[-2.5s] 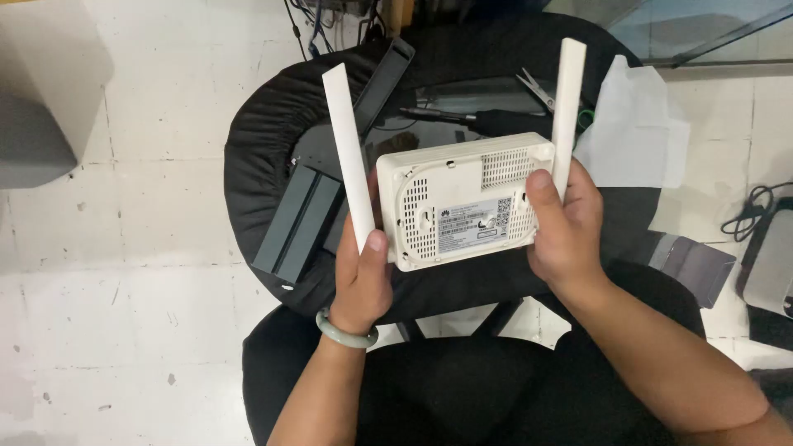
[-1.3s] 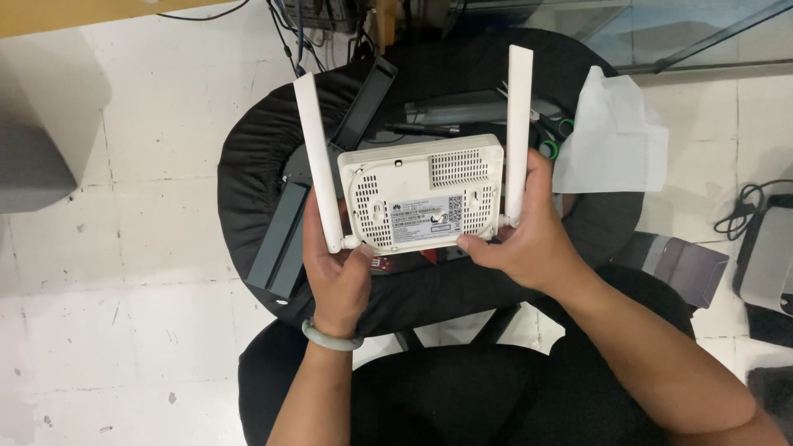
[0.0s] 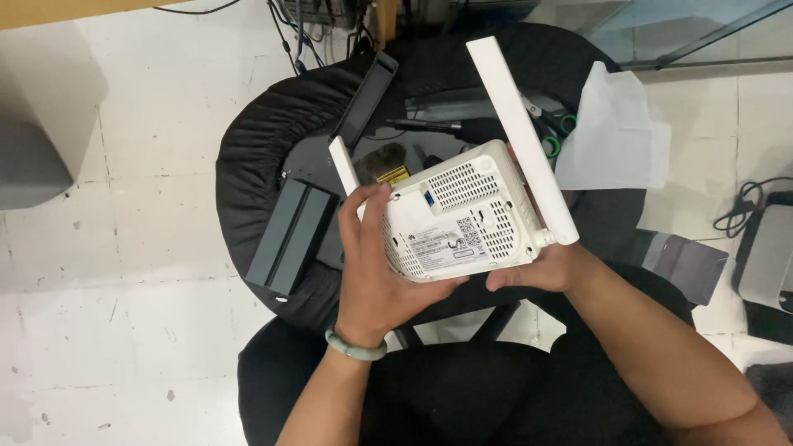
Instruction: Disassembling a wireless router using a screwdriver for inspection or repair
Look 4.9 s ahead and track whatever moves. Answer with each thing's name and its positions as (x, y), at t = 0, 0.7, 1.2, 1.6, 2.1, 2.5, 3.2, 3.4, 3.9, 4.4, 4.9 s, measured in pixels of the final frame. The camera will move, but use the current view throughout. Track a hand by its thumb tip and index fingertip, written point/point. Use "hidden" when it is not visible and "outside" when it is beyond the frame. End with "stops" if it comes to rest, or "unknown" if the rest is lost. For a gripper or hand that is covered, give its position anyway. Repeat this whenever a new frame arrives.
white wireless router with two antennas: (456, 217) (465, 235) (469, 241) (466, 249) (457, 263) (468, 257) (457, 262) (442, 265) (443, 258) (438, 262) (389, 246)
left hand: (464, 277)/(388, 189) (466, 291)/(399, 191) (475, 289)/(407, 202) (472, 298)/(458, 238) (457, 304)/(457, 254) (466, 311)/(405, 265) (428, 282)/(356, 183) (428, 283)/(350, 181) (449, 275)/(375, 182) (437, 275)/(380, 183) (395, 267)/(313, 175)
right hand: (493, 285)/(495, 176) (519, 209)/(450, 193) (532, 261)/(491, 177) (550, 304)/(481, 190) (502, 278)/(485, 214) (531, 209)/(484, 193) (519, 288)/(462, 223) (495, 295)/(450, 222) (472, 274)/(438, 208) (459, 267)/(433, 231) (446, 245)/(432, 233)

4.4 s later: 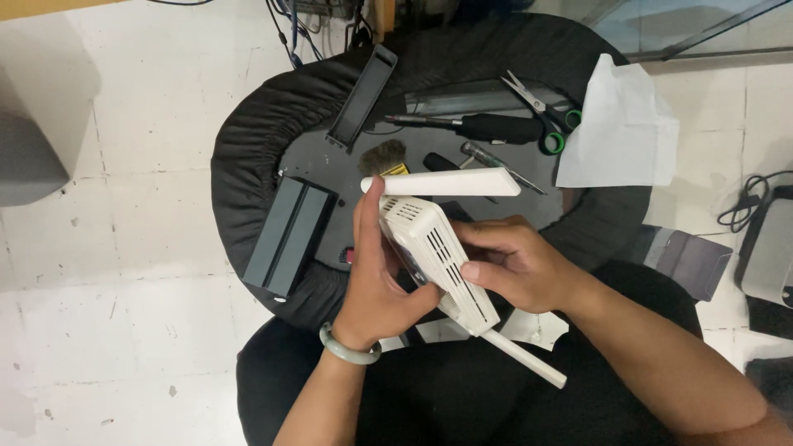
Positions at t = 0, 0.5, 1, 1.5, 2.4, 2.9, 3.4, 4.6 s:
white wireless router with two antennas: (439, 263) (388, 246) (407, 227) (373, 224) (375, 254) (370, 247) (365, 245) (376, 246)
clear-handled tester screwdriver: (499, 165) (499, 165) (493, 168) (497, 389) (433, 357) (425, 344) (418, 339) (452, 326)
left hand: (437, 277)/(378, 181) (394, 269)/(309, 173) (416, 256)/(322, 171) (363, 238)/(303, 197) (370, 301)/(281, 213) (401, 270)/(275, 229) (390, 262)/(278, 223) (415, 265)/(290, 229)
right hand: (460, 268)/(433, 230) (446, 244)/(433, 232) (489, 172)/(490, 157) (517, 379)/(513, 366) (458, 358)/(458, 323) (450, 348)/(447, 314) (440, 345)/(438, 315) (476, 339)/(474, 307)

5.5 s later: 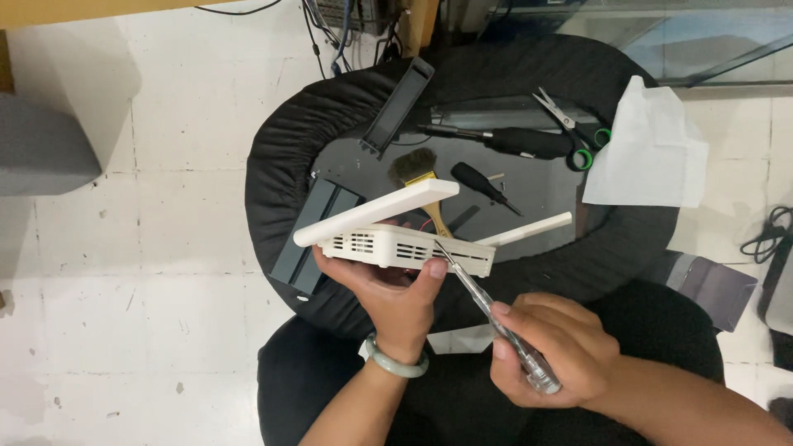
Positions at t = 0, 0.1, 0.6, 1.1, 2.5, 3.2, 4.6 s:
white wireless router with two antennas: (404, 250) (403, 252) (399, 254) (404, 256) (429, 270) (428, 260) (437, 257)
clear-handled tester screwdriver: (497, 317) (498, 319) (501, 323) (505, 325) (525, 345) (525, 334) (567, 301)
left hand: (438, 260)/(332, 228) (437, 262)/(334, 227) (421, 264)/(318, 225) (426, 269)/(326, 228) (467, 283)/(360, 243) (475, 272)/(365, 239) (475, 270)/(376, 231)
right hand: (500, 343)/(503, 308) (499, 343)/(502, 311) (503, 346)/(505, 317) (498, 341)/(508, 313) (488, 312)/(494, 295) (487, 294)/(485, 278) (498, 265)/(523, 275)

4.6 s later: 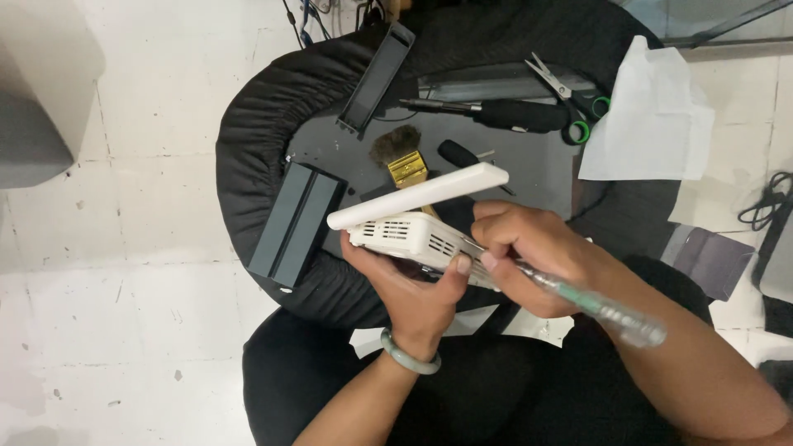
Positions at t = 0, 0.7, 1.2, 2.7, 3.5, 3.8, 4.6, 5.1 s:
white wireless router with two antennas: (421, 244) (424, 258) (406, 249) (410, 241) (408, 231) (405, 235) (410, 233) (393, 225)
clear-handled tester screwdriver: (560, 289) (597, 311) (506, 333) (556, 284) (522, 317) (509, 318) (601, 330) (590, 226)
left hand: (462, 258)/(356, 217) (460, 288)/(370, 221) (449, 268)/(327, 220) (461, 265)/(340, 213) (460, 253)/(345, 205) (452, 252)/(340, 212) (416, 251)/(328, 204) (362, 238)/(333, 197)
right hand: (486, 252)/(513, 262) (504, 281)/(500, 276) (453, 295)/(460, 298) (478, 243)/(480, 251) (469, 257)/(496, 277) (465, 259)/(488, 283) (550, 302)/(563, 290) (574, 236)/(546, 196)

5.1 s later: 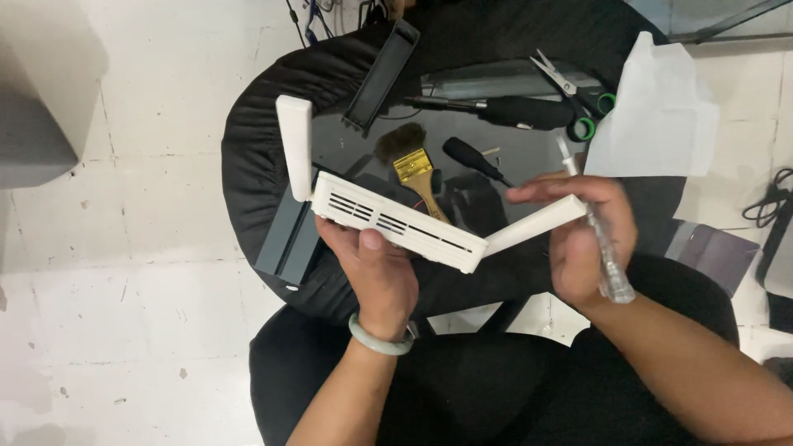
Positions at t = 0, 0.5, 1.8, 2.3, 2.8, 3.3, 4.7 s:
white wireless router with two antennas: (399, 223) (399, 203) (380, 212) (372, 215) (370, 213) (380, 213) (380, 213)
clear-handled tester screwdriver: (596, 223) (527, 253) (530, 261) (564, 210) (507, 264) (498, 274) (486, 275)
left hand: (369, 235)/(340, 195) (432, 225)/(380, 186) (382, 236)/(409, 180) (399, 248)/(386, 181) (330, 231)/(403, 178) (335, 237)/(412, 178) (340, 232)/(403, 179)
right hand: (581, 233)/(552, 193) (482, 255)/(481, 219) (508, 276)/(493, 249) (555, 245)/(525, 176) (513, 285)/(500, 244) (513, 288)/(494, 250) (485, 285)/(480, 257)

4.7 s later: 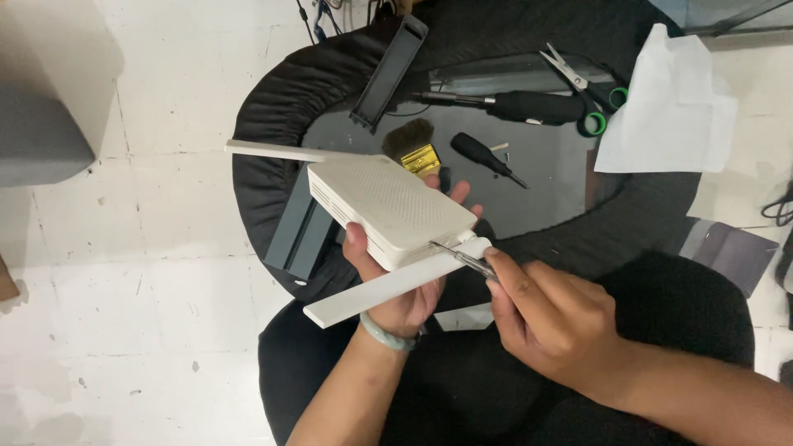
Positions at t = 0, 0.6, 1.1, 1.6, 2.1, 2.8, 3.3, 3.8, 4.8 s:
white wireless router with two antennas: (390, 209) (382, 207) (367, 204) (298, 196) (280, 203) (222, 205) (198, 208) (190, 209) (342, 180)
clear-handled tester screwdriver: (496, 273) (490, 267) (489, 250) (535, 168) (530, 172) (530, 172) (530, 172) (530, 172) (523, 187)
left hand: (350, 228)/(413, 176) (346, 229)/(403, 175) (343, 226)/(401, 174) (262, 231)/(301, 152) (235, 227)/(287, 163) (184, 248)/(227, 154) (141, 263)/(210, 151) (139, 263)/(202, 154) (288, 198)/(371, 136)
right hand: (495, 282)/(490, 254) (492, 274)/(488, 246) (490, 255)/(490, 237) (540, 180)/(540, 164) (597, 102)/(583, 86) (427, 216)/(426, 199) (413, 232)/(397, 217) (317, 236)/(282, 178) (521, 175)/(529, 157)

